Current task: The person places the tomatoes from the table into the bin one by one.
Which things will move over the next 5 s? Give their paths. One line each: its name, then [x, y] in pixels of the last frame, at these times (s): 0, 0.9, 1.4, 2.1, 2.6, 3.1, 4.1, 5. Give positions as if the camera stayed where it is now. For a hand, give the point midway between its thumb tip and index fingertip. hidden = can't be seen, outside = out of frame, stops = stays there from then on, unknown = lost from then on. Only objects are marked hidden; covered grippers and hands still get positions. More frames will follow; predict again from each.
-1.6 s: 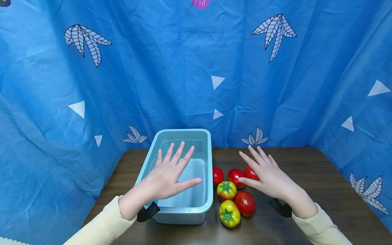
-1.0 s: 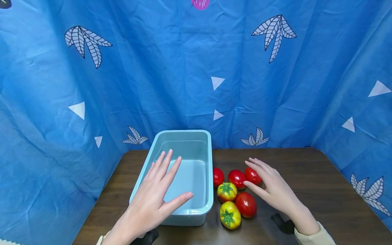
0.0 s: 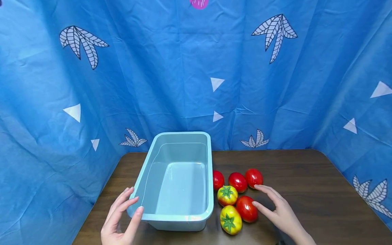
orange-red tomato: [247, 209] [247, 207] [246, 207] [247, 205] [247, 201] [244, 193] [225, 177] [209, 174]
right hand: [255, 196] [248, 206] [247, 209] [249, 207] [250, 203] [247, 195] [229, 180] [214, 178]

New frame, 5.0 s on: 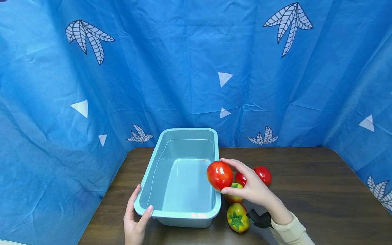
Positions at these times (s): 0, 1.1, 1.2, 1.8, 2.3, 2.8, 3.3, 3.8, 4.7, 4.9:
orange-red tomato: [219, 175] [205, 185] [204, 185] [176, 174] stops
right hand: [222, 177] [208, 186] [207, 187] [216, 188] [224, 184] [232, 180] [241, 172] [255, 168] [267, 167] [267, 169]

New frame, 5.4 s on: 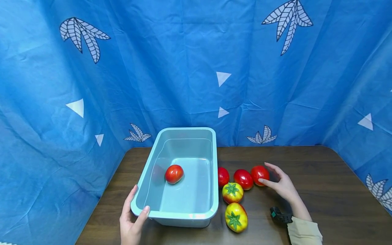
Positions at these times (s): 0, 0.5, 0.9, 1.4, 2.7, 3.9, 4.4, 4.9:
red tomato: [260, 176] [260, 175] [261, 176] [262, 172] [254, 170] [239, 177] [229, 179] [217, 185]
right hand: [264, 172] [261, 174] [261, 174] [263, 171] [256, 170] [240, 175] [231, 179] [219, 185]

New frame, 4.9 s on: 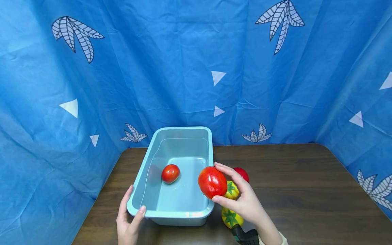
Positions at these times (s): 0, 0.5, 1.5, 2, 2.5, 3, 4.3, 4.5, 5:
red tomato: [213, 182] [204, 188] [195, 198] [196, 166] stops
right hand: [215, 183] [207, 188] [200, 193] [208, 187] [223, 177] [240, 169] [248, 169] [247, 171] [243, 175]

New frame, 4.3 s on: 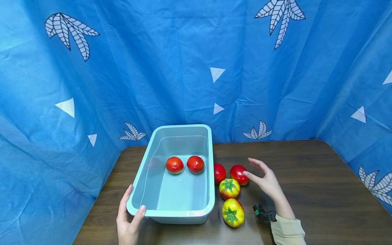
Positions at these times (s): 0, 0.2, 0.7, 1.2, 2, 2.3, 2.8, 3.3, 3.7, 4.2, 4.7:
dark red tomato: [239, 175] [239, 175] [239, 175] [239, 174] [241, 167] [242, 164] [239, 166] [229, 171] [224, 175] [218, 180] [211, 183]
right hand: [248, 167] [247, 168] [243, 173] [242, 174] [246, 165] [247, 163] [245, 165] [236, 170] [232, 174] [225, 178] [217, 182]

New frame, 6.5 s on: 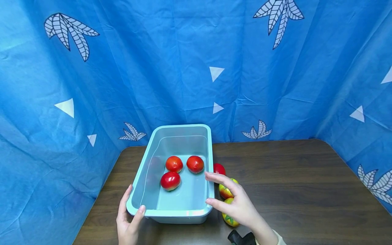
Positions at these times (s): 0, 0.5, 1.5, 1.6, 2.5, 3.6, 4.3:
right hand: [207, 188] [215, 182] [238, 171] [239, 171] [234, 180] stops

